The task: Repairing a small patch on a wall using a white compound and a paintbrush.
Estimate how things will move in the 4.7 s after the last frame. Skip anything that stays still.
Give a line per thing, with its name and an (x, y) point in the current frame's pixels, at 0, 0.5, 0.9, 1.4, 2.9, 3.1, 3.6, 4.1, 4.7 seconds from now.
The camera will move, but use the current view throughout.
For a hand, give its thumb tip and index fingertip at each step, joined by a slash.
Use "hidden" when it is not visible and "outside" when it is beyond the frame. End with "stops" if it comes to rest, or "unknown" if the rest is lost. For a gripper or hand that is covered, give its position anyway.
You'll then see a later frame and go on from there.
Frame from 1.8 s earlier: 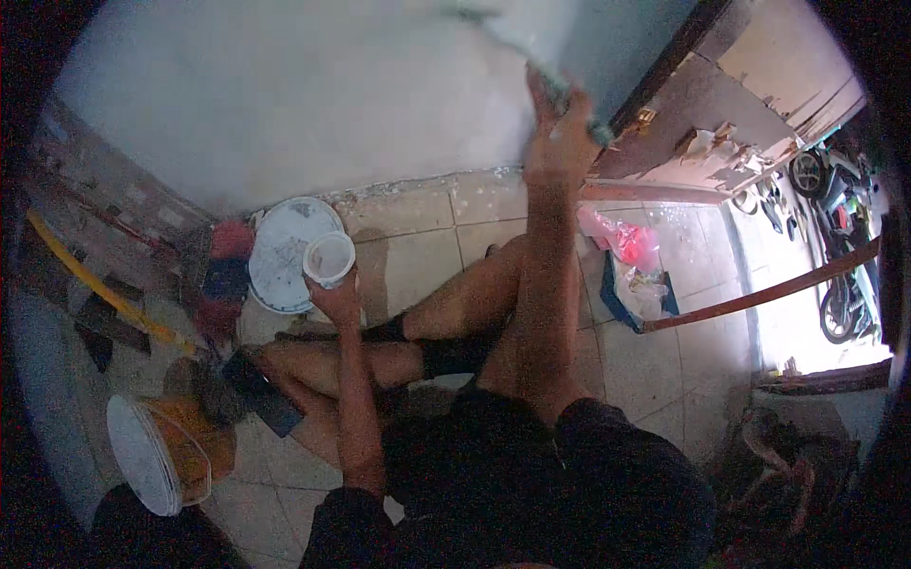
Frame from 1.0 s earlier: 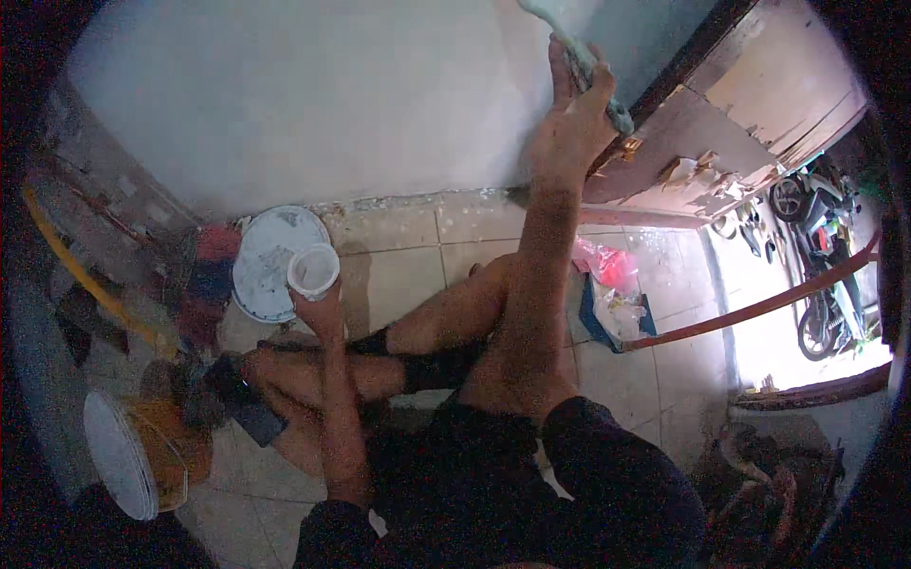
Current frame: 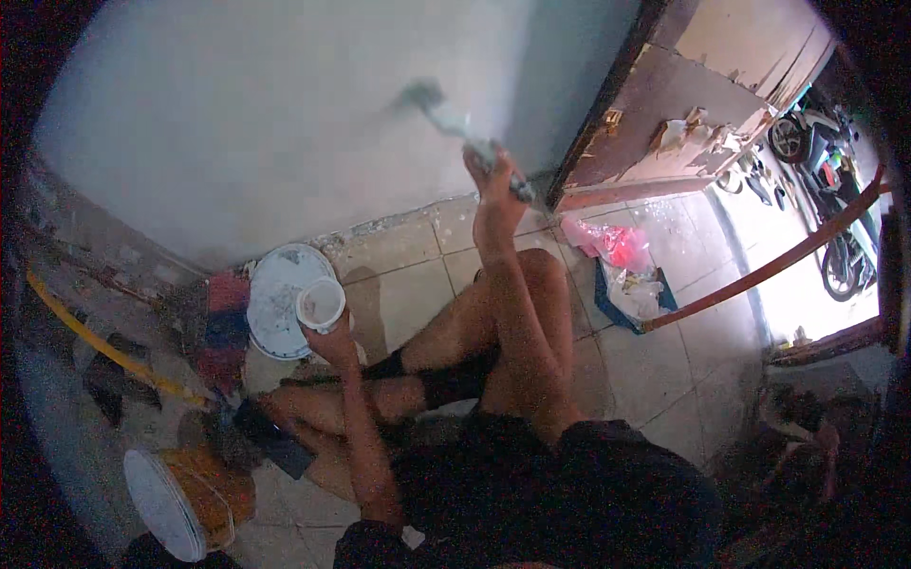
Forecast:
paint-covered paintbrush: (468, 138) (482, 28) (443, 174) (457, 72) (429, 130) (473, 35) (489, 210) (486, 130) (504, 67)
right hand: (510, 154)/(500, 141) (528, 42)/(515, 24) (467, 168)/(461, 163) (501, 93)/(484, 78) (468, 122)/(454, 119) (540, 49)/(516, 38) (492, 203)/(496, 208) (522, 148)/(510, 135) (553, 102)/(530, 85)

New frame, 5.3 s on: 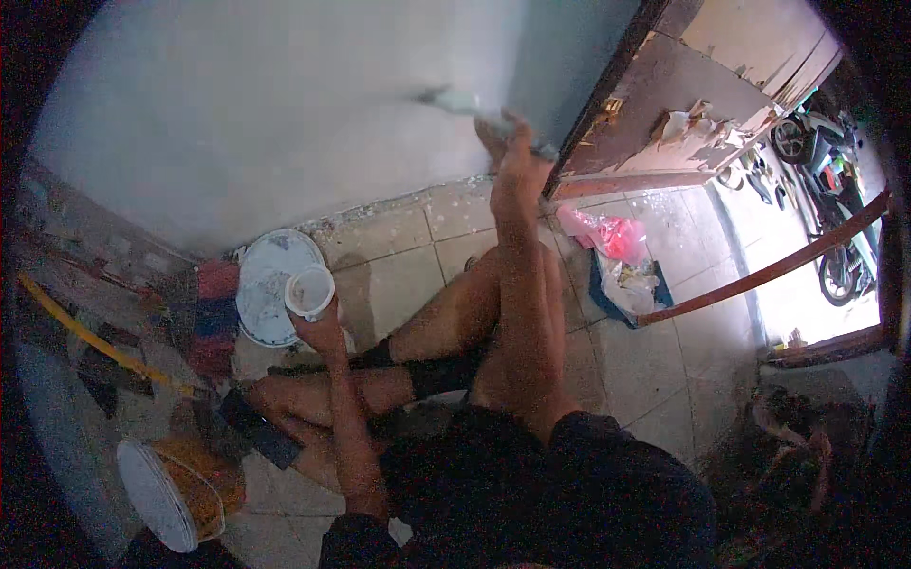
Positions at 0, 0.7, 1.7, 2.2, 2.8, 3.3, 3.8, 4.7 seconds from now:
paint-covered paintbrush: (487, 117) (466, 167) (491, 61) (447, 170) (495, 101) (504, 53) (483, 163) (467, 176)
right hand: (517, 115)/(507, 113) (484, 160)/(478, 155) (549, 77)/(525, 65) (479, 181)/(470, 173) (522, 126)/(506, 113) (538, 79)/(523, 69) (499, 162)/(493, 158) (491, 168)/(483, 168)

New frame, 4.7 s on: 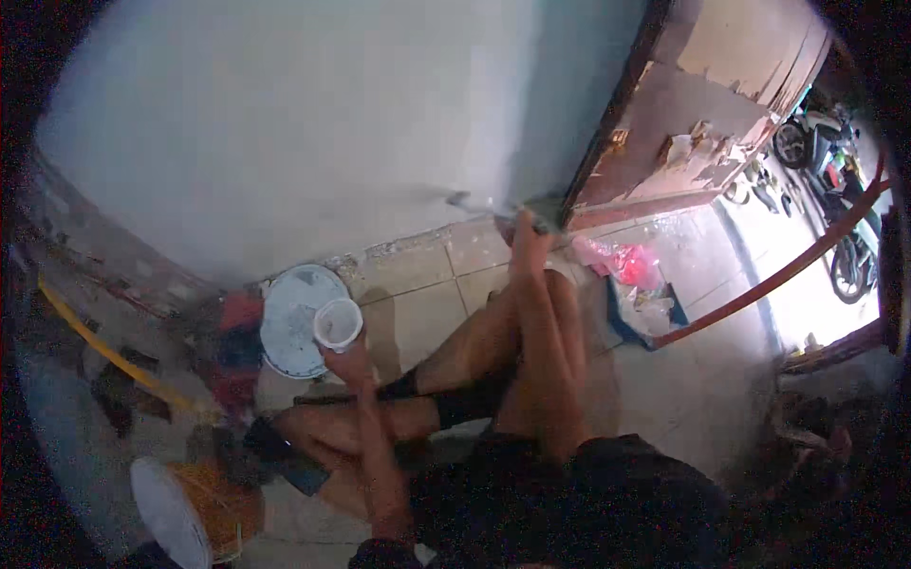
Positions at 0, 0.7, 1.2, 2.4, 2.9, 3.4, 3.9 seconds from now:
paint-covered paintbrush: (500, 212) (502, 162) (515, 60) (505, 64) (459, 229) (437, 265) (440, 293)
small white plastic cup: (337, 323) (341, 320) (339, 323) (346, 320) (351, 320) (359, 320) (369, 324)
left hand: (360, 320)/(322, 316) (363, 320)/(331, 314) (361, 320)/(326, 314) (369, 317)/(333, 312) (372, 322)/(337, 316) (377, 322)/(340, 310) (389, 336)/(355, 317)
right hand: (522, 204)/(514, 204) (523, 181)/(519, 171) (561, 92)/(537, 78) (546, 95)/(525, 75) (489, 225)/(475, 220) (481, 242)/(469, 245) (461, 272)/(455, 278)

